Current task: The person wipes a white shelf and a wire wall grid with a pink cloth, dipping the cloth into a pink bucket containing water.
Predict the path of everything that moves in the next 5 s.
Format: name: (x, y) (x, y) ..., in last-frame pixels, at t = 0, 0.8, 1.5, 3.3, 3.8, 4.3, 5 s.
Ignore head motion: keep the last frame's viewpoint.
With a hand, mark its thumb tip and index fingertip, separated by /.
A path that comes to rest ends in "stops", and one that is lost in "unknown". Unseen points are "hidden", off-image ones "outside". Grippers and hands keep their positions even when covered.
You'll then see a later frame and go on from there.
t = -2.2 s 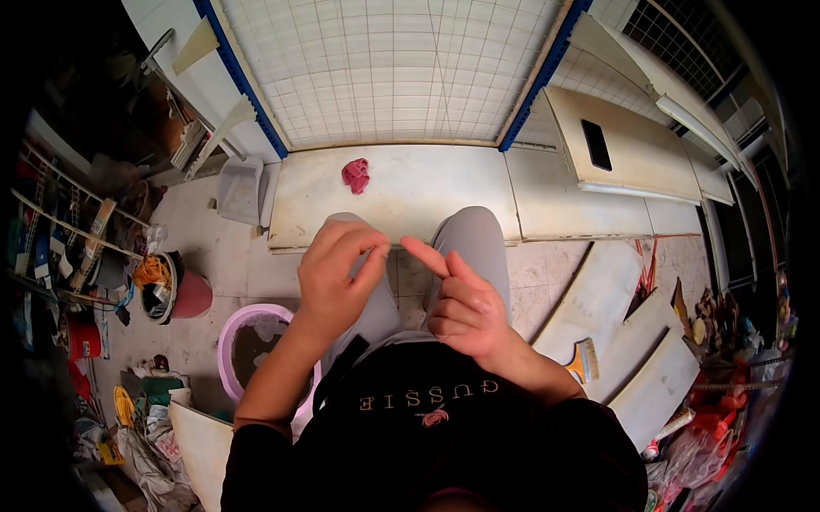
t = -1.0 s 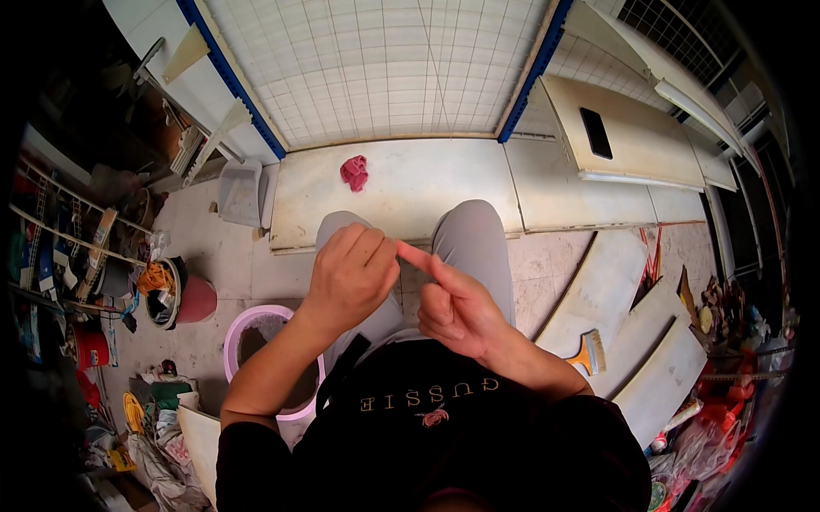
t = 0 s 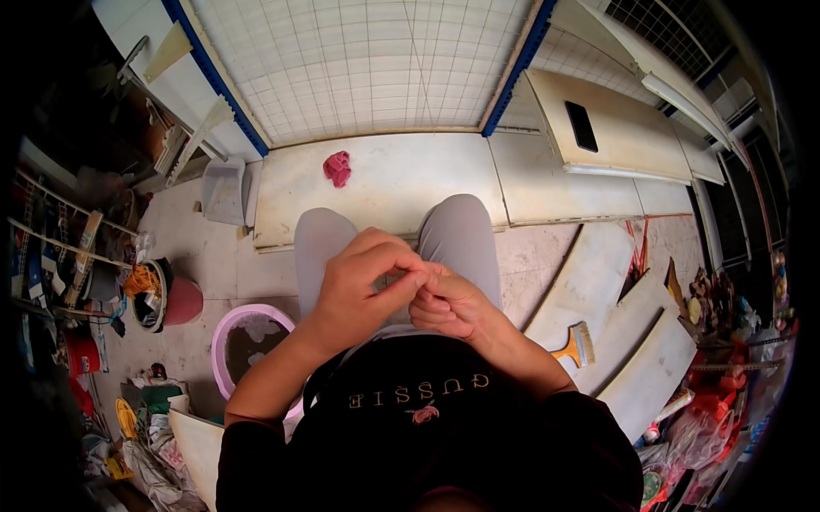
pink cloth: (337, 168) (337, 168) (338, 170) (290, 91) (261, 46) (238, 47) (239, 45)
left hand: (418, 278)/(418, 273) (401, 245)/(400, 216) (367, 251)/(362, 236) (371, 138)/(339, 114) (359, 153)/(357, 139) (347, 153)/(345, 145) (354, 160)/(350, 156)
right hand: (429, 269)/(422, 291) (424, 172)/(428, 142) (344, 160)/(355, 156) (297, 66)/(296, 63) (274, 67)/(264, 66) (259, 26)/(249, 24) (265, 33)/(260, 27)

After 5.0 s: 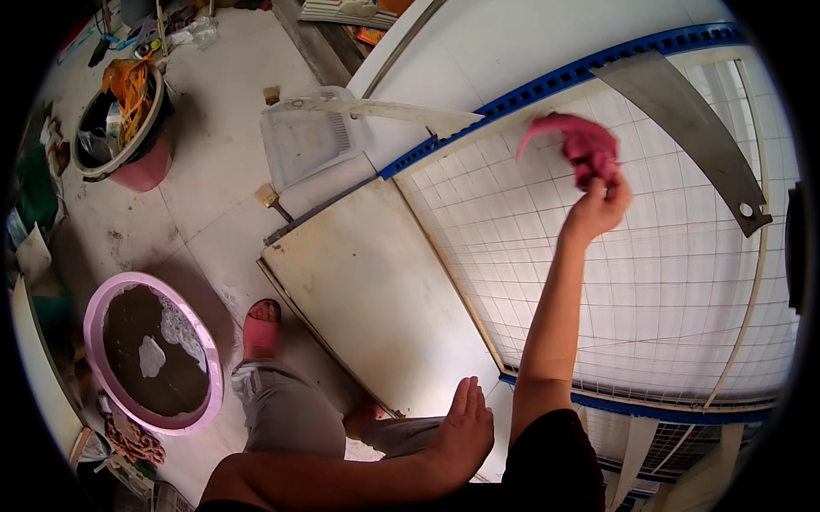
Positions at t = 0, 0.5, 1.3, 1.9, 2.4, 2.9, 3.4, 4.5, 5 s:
pink cloth: (584, 145) (461, 194) (490, 179) (445, 210) (523, 141) (472, 190) (503, 270) (485, 175) (502, 200)
left hand: (480, 428)/(477, 406) (461, 421)/(460, 399) (455, 437)/(455, 418) (455, 422)/(452, 402) (465, 435)/(465, 417) (468, 423)/(470, 400) (474, 428)/(483, 402) (480, 409)/(487, 367) (471, 414)/(480, 373)
right hand: (599, 178)/(608, 169) (478, 202)/(481, 196) (516, 190)/(518, 185) (455, 213)/(457, 206) (501, 162)/(498, 149) (456, 177)/(458, 183) (516, 272)/(528, 257) (499, 177)/(494, 168) (494, 190)/(493, 183)

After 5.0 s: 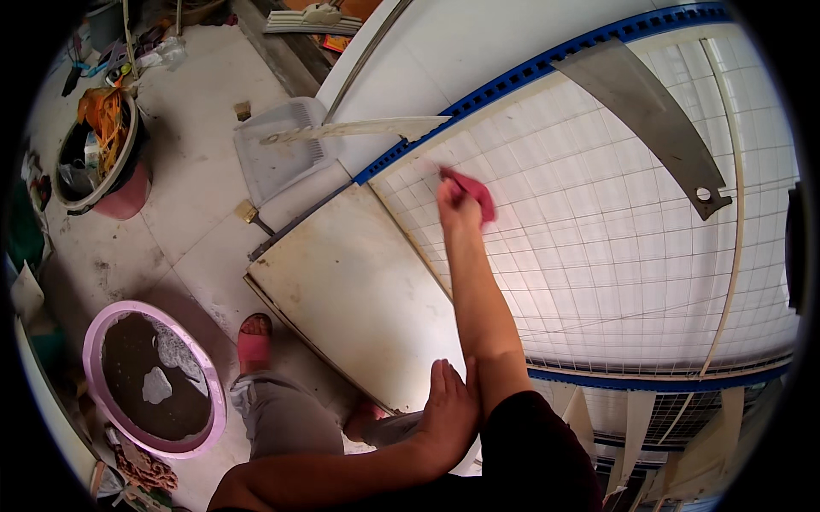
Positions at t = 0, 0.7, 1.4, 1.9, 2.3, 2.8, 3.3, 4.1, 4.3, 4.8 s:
pink cloth: (473, 193) (464, 186) (457, 148) (421, 194) (450, 162) (450, 166) (426, 171) (438, 224) (432, 214) (434, 230)
left hand: (465, 403)/(468, 363) (460, 399)/(457, 360) (471, 399)/(481, 360) (454, 391)/(456, 356) (458, 392)/(459, 354) (463, 378)/(463, 347) (469, 374)/(479, 335) (468, 388)/(479, 348) stops
right hand: (464, 185)/(463, 178) (459, 173)/(452, 165) (489, 145)/(483, 141) (415, 176)/(405, 181) (428, 164)/(423, 164) (468, 175)/(462, 160) (446, 179)/(439, 169) (442, 213)/(435, 208) (439, 207)/(439, 203) (441, 218)/(430, 218)

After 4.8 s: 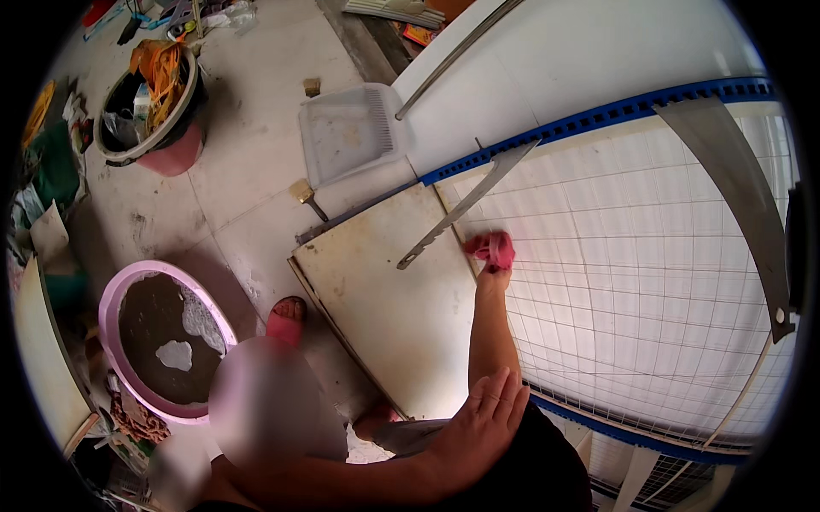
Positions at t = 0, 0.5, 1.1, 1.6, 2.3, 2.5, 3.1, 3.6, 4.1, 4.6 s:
pink cloth: (493, 248) (481, 211) (450, 190) (472, 237) (461, 227) (448, 200) (442, 287) (486, 411) (419, 316) (430, 182)
left hand: (503, 424)/(519, 386) (506, 410)/(522, 370) (501, 408)/(516, 368) (497, 422)/(515, 381) (496, 420)/(515, 381) (502, 418)/(521, 378) (498, 442)/(522, 409) (481, 422)/(502, 373) (425, 301)/(426, 290) (443, 181)/(447, 166)
right hand: (503, 237)/(491, 235) (490, 209)/(490, 201) (470, 199)/(468, 194) (467, 225)/(463, 225) (460, 218)/(456, 212) (466, 195)/(461, 189) (462, 290)/(456, 276) (498, 418)/(500, 392) (424, 498)/(430, 470) (475, 481)/(476, 455)

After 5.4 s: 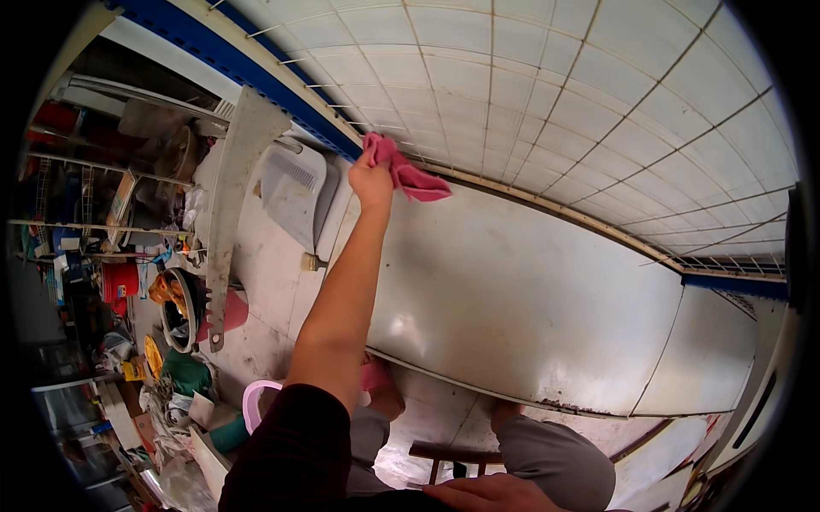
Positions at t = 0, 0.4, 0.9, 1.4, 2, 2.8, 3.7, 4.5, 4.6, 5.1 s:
pink cloth: (401, 170) (398, 157) (390, 156) (381, 168) (412, 180) (392, 168) (409, 166) (399, 166) (406, 160) (379, 138)
left hand: (387, 160)/(381, 146) (390, 157)/(386, 136) (393, 156)/(388, 138) (370, 172)/(373, 153) (405, 175)/(392, 162) (379, 163)/(376, 146) (411, 172)/(411, 153) (381, 147)/(377, 145) (382, 145)/(378, 142) (386, 159)/(385, 141)
right hand: outside/(436, 491) outside/(439, 481) (468, 511)/(443, 482) (460, 511)/(440, 482) (471, 508)/(455, 472) (465, 500)/(454, 459) (464, 500)/(455, 454) outside/(445, 479) stops

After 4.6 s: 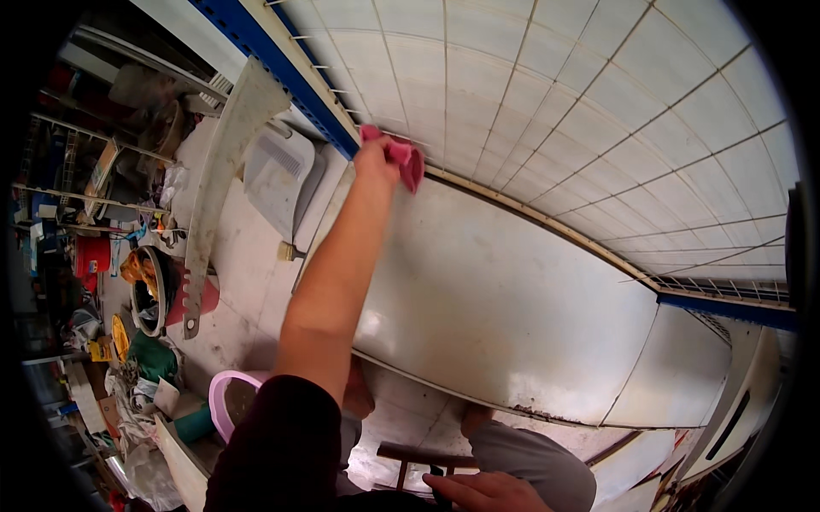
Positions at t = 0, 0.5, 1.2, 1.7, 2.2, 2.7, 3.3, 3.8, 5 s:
pink cloth: (401, 156) (379, 130) (387, 162) (376, 164) (385, 168) (391, 168) (412, 178) (426, 182) (461, 196)
left hand: (379, 139)/(375, 135) (382, 153)/(384, 134) (385, 174)/(383, 161) (377, 181)/(375, 169) (385, 189)/(391, 172) (393, 181)/(396, 164) (400, 184)/(405, 167) (422, 195)/(426, 180) (465, 207)/(464, 188)
right hand: outside/(433, 478) outside/(434, 479) (455, 499)/(449, 458) (457, 497)/(449, 453) (456, 499)/(447, 455) (459, 498)/(455, 449) stops

